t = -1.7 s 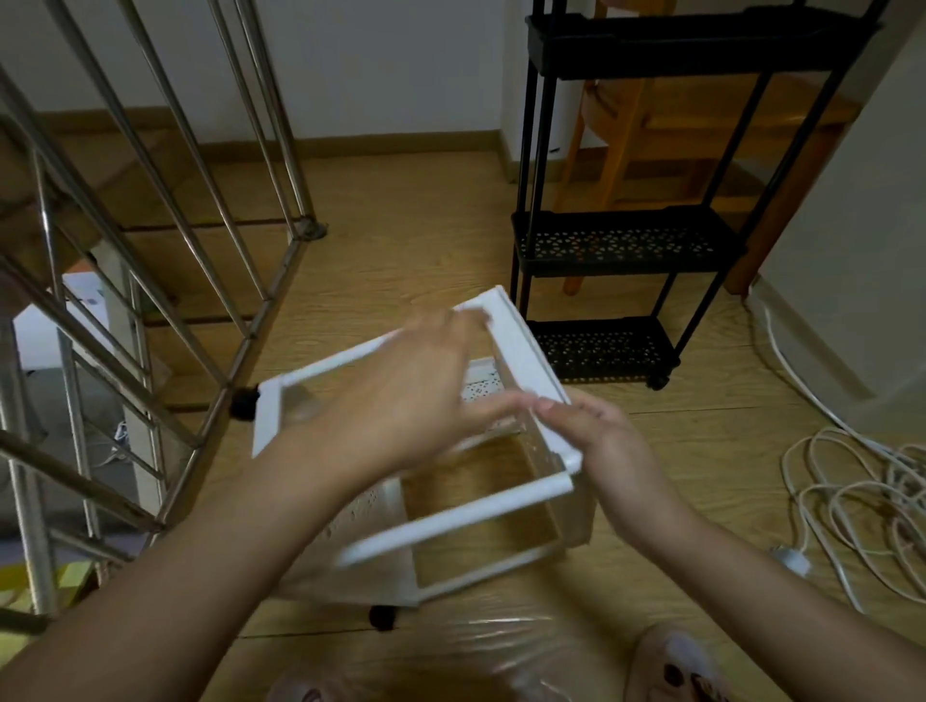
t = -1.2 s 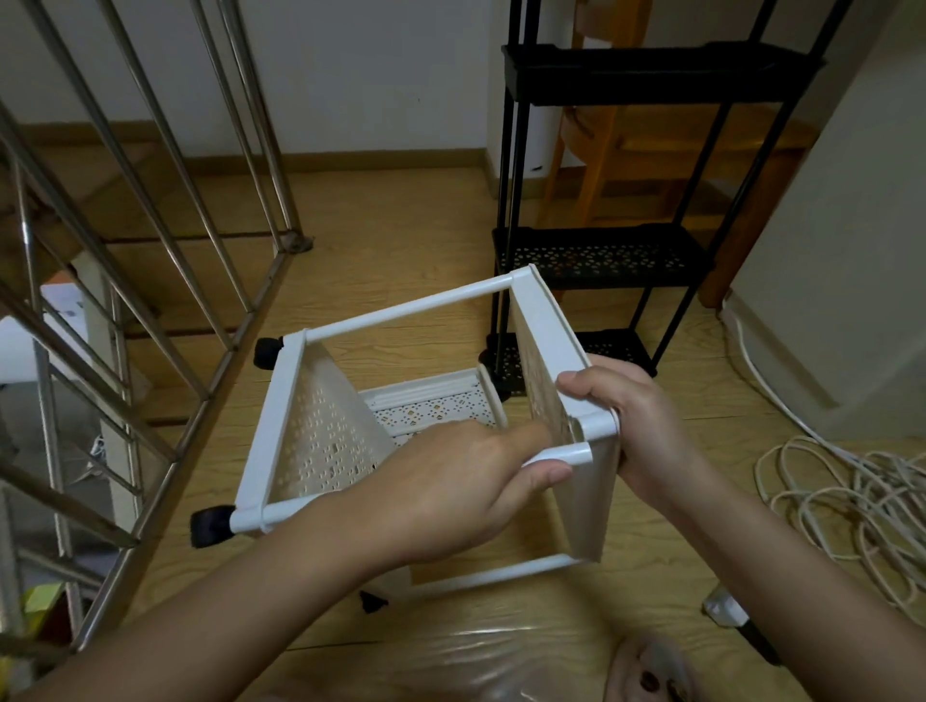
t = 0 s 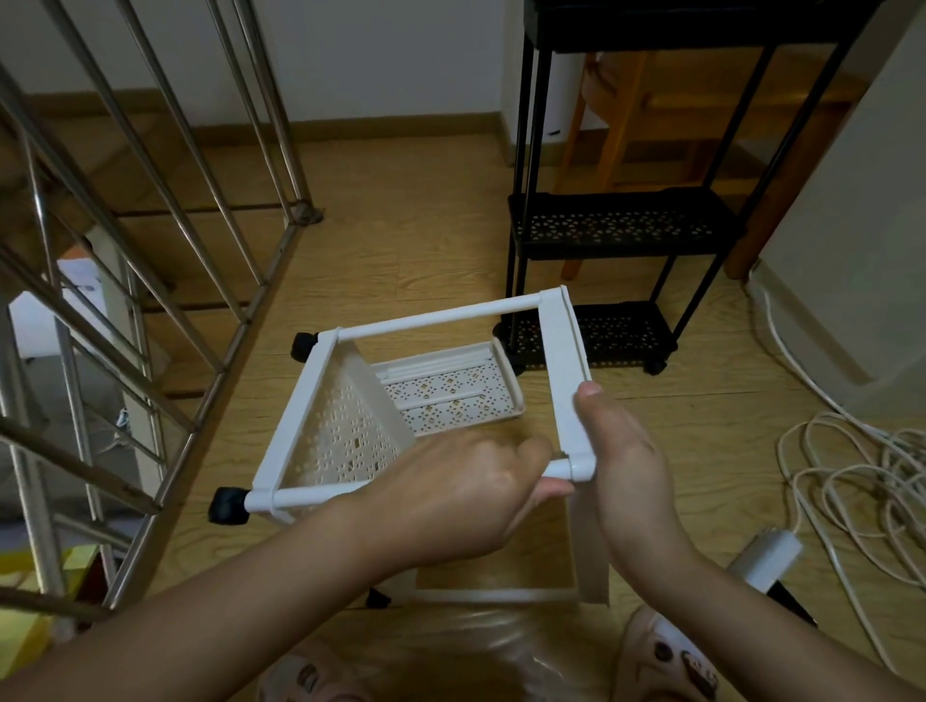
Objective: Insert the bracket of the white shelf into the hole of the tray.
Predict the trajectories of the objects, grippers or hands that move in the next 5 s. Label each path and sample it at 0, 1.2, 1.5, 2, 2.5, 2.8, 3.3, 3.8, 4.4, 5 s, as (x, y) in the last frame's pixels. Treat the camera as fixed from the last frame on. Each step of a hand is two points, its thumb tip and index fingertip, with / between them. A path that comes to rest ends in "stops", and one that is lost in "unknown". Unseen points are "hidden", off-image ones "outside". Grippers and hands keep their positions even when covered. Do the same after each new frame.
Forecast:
white wheeled shelf cart: (427, 434) (456, 482) (454, 484) (500, 452) (559, 443) (504, 495) (472, 505) stops
left hand: (560, 478)/(516, 474) (496, 561)/(467, 564) (492, 567)/(459, 564) (509, 512)/(483, 555) (442, 371)/(478, 399) (390, 442)/(398, 451) (375, 322)/(367, 337) (437, 384)/(438, 343) (438, 404)/(430, 372) (474, 330)/(469, 328)
right hand: (579, 387)/(562, 424) (574, 471)/(564, 482) (571, 473)/(555, 479) (530, 379)/(544, 410) (450, 424)/(461, 444) (438, 379)/(465, 407) (568, 327)/(582, 356) (541, 422)/(549, 394) (554, 435)/(549, 393) (554, 420)/(554, 424)

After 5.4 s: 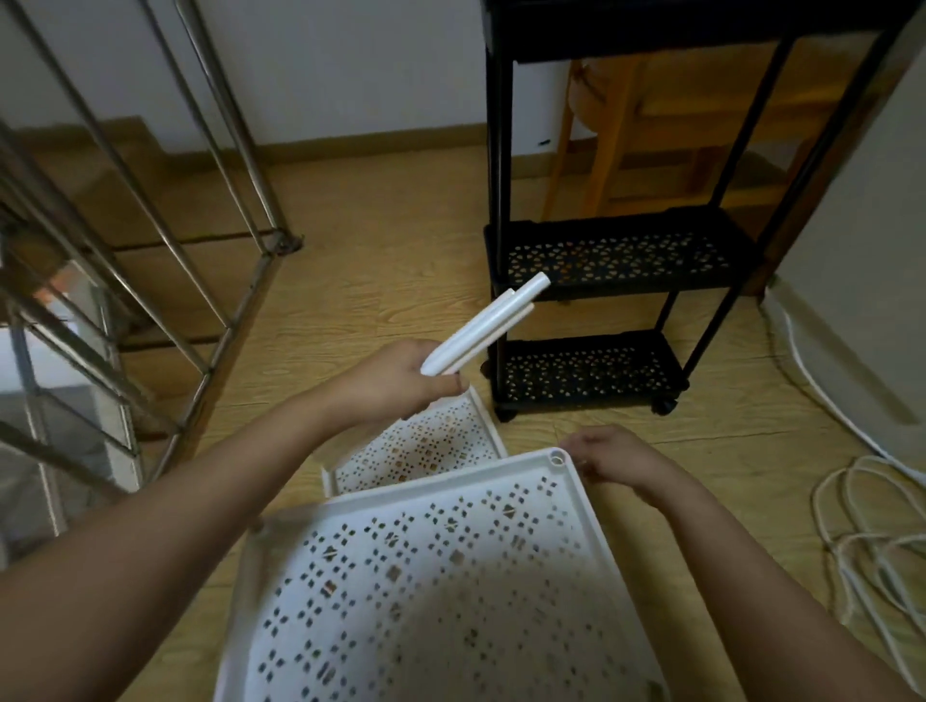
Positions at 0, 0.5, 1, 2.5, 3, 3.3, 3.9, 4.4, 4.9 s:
white wheeled shelf cart: (434, 593) (434, 593) (434, 593) (452, 598) (453, 606) (453, 606) (455, 609) (446, 612) (430, 635)
white plastic rod: hidden (507, 548) (467, 521) (65, 513) (154, 467) (149, 466) (167, 446) (172, 450) (153, 453)
left hand: (469, 382)/(459, 381) (501, 567)/(486, 561) (460, 513)/(466, 492) (189, 443)/(206, 506) (244, 423)/(238, 481) (238, 411)/(241, 457) (251, 406)/(245, 455) (258, 426)/(262, 474) (273, 453)/(230, 502)
right hand: (560, 451)/(558, 465) (577, 440)/(564, 448) (592, 475)/(585, 498) (432, 497)/(413, 470) (425, 496)/(411, 472) (429, 495)/(410, 467) (430, 489)/(412, 462) (428, 488)/(412, 461) (397, 515)/(381, 476)

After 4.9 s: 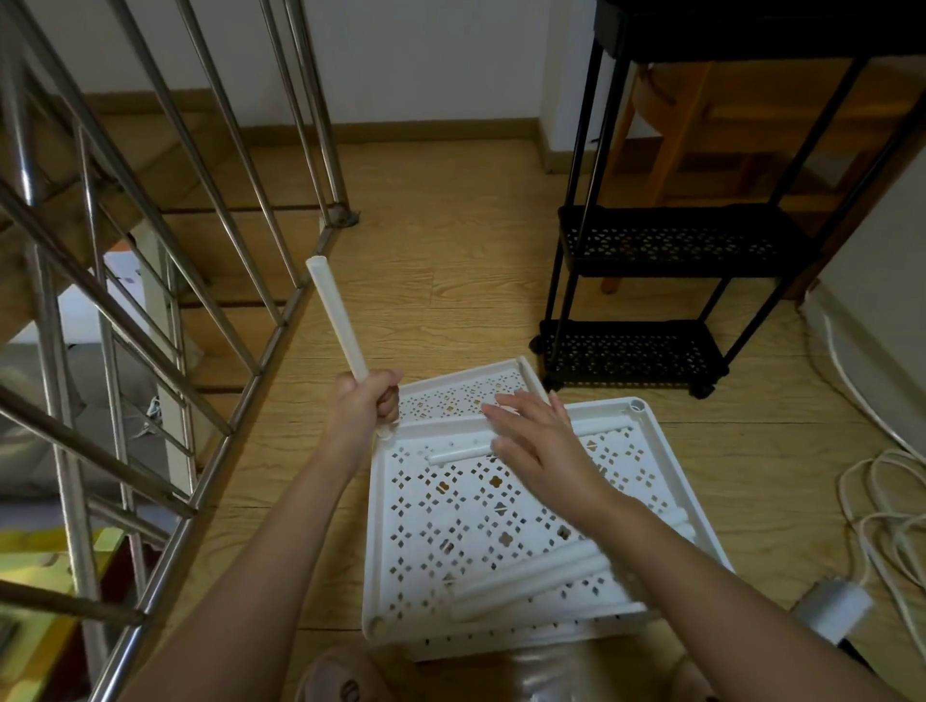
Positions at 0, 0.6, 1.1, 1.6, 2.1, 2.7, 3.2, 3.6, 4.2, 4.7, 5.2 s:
white wheeled shelf cart: (521, 528) (534, 519) (538, 518) (537, 515) (535, 514) (525, 521) (531, 509) (544, 514) (546, 520) (557, 505) (557, 498)
white plastic rod: (350, 344) (386, 333) stops
white plastic rod: (489, 450) (704, 315) (739, 305) (737, 309) (724, 300) (691, 326) (722, 311) (767, 308) stops
white plastic rod: (557, 559) (557, 559) (557, 559) (557, 559) (557, 559) (557, 559) (557, 559) (557, 559) (608, 591) outside outside
left hand: (402, 371)/(380, 400) (430, 413)/(414, 410) (416, 404)/(417, 418) (417, 403)/(418, 415) (418, 401)/(419, 419) (417, 402)/(410, 410) (425, 394)/(423, 421) (430, 392)/(425, 410) stops
right hand: (496, 433)/(481, 403) (661, 324)/(664, 335) (684, 290)/(715, 331) (676, 297)/(715, 342) (659, 302)/(692, 345) (645, 319)/(646, 362) (637, 385)/(683, 380) (644, 420)/(678, 407) (609, 573)/(605, 551) (847, 387)/(845, 451) (819, 397)/(846, 468)

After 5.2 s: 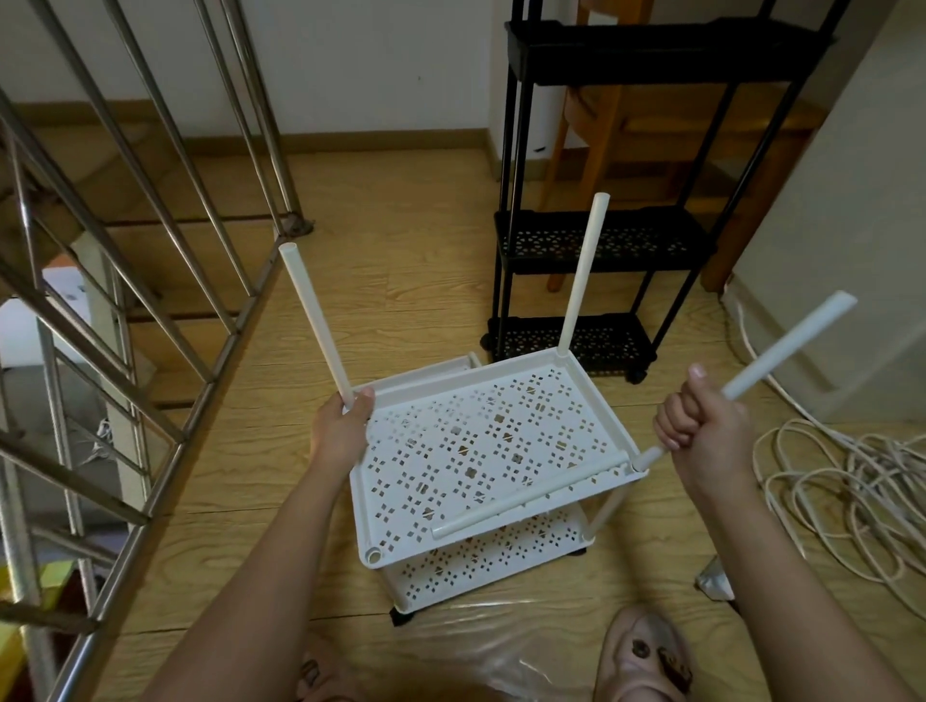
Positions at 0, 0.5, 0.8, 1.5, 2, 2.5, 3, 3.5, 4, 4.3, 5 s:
white wheeled shelf cart: (489, 470) (487, 472) (488, 472) (493, 468) (500, 458) (487, 458) (495, 436) (505, 430) (504, 430) (511, 426) (537, 402)
white plastic rod: (741, 382) (710, 378) (716, 380) (694, 393) (698, 358) (698, 329) stops
white plastic rod: (532, 495) (532, 495) (532, 495) (532, 495) (532, 495) (533, 485) (596, 391) (594, 434) (550, 469) (537, 474) (585, 426)
left hand: (367, 383)/(367, 395) (368, 383)/(370, 396) (369, 382)/(371, 395) (375, 386)/(378, 399) (379, 374)/(381, 384) (373, 390)/(374, 398) (393, 420)/(383, 425) (403, 420)/(397, 425) (405, 424)/(396, 428) (412, 414)/(403, 422) (436, 401)/(425, 404)
right hand: (690, 365)/(706, 419) (659, 368)/(677, 421) (656, 378)/(664, 432) (651, 380)/(650, 423) (615, 394)/(651, 425) (565, 459)/(554, 456) (553, 377)/(568, 413) (542, 408)/(572, 471) (514, 436)/(520, 483) (489, 456)/(511, 509) (530, 431)/(572, 459)

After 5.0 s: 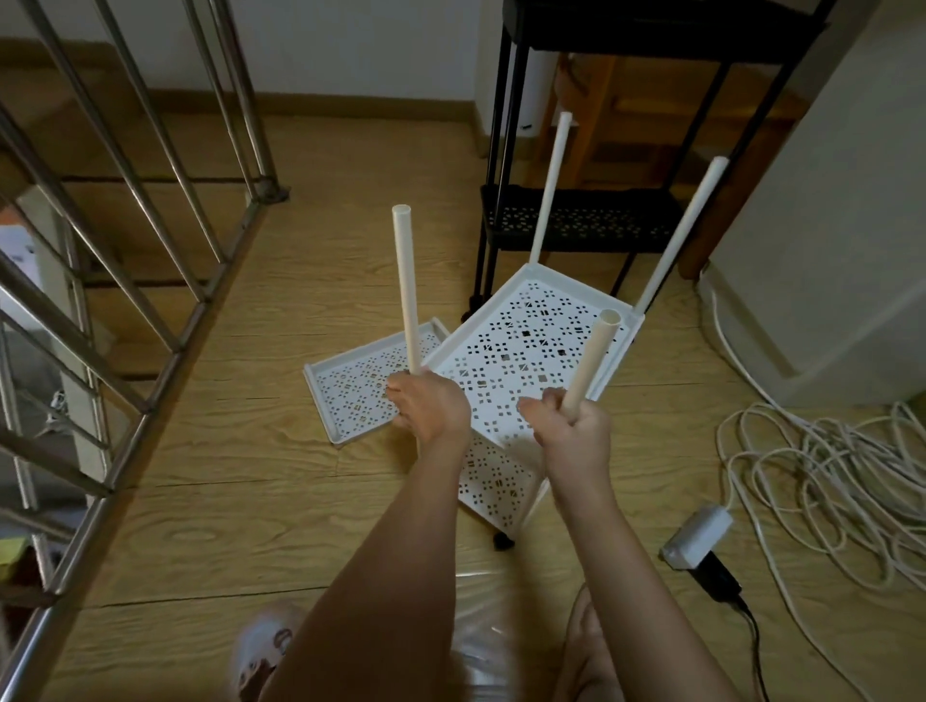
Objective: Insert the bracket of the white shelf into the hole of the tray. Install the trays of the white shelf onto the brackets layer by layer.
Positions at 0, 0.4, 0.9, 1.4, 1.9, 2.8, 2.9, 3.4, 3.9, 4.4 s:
white wheeled shelf cart: (521, 376) (515, 372) (534, 351) (513, 324) (528, 329) (510, 329) stops
white tray with handles: (370, 381) (370, 381) (370, 381) (358, 360) (331, 299) outside outside (540, 116) (558, 164) (608, 158)
white plastic rod: (550, 188) (550, 188) (550, 188) (550, 188) (550, 188) (550, 188) (550, 188) (550, 188) (550, 188) (396, 183)
white plastic rod: (574, 395) (531, 364) (617, 195) stops
left hand: (418, 374)/(406, 377) (419, 336)/(407, 346) (357, 437)/(356, 434) (349, 435)/(343, 425) (314, 343)/(317, 356) (312, 81)/(297, 93) (314, 79)/(293, 104) (387, 120)/(364, 151) (299, 77)/(311, 38) (400, 133)/(405, 114)
right hand: (514, 404)/(556, 431) (492, 461)/(500, 441) (488, 383)/(493, 386) (470, 363)/(474, 365) (468, 359)/(476, 367) (737, 27)/(679, 101) outside/(664, 105) (632, 114)/(624, 141) (690, 122)/(673, 117) (732, 126)/(709, 117)

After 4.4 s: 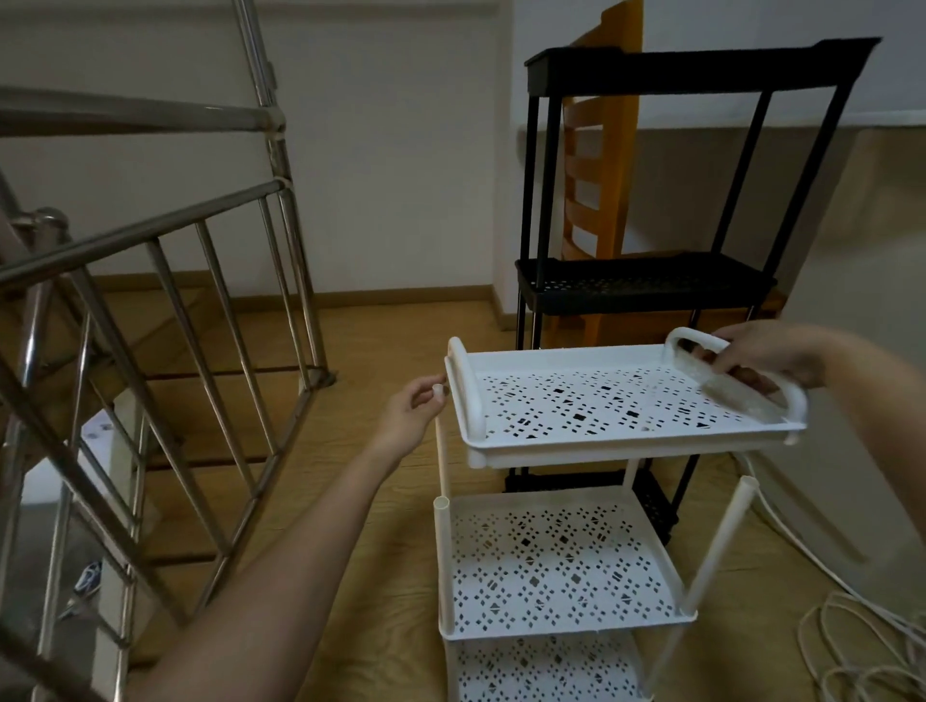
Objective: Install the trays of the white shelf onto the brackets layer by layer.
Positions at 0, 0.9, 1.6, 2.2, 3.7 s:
white tray with handles: (615, 400) (602, 408) (579, 427) (560, 457) (533, 476)
white plastic rod: (441, 441) (435, 445) (417, 446) hidden hidden
left hand: (442, 394)/(446, 377) (439, 397)/(443, 379) (427, 360)/(448, 388) (432, 369)/(436, 390) (486, 359)/(474, 340)
right hand: (714, 379)/(693, 369) (710, 387)/(672, 368) (705, 387)/(683, 381) (665, 425)/(648, 370) (666, 431)/(662, 388)

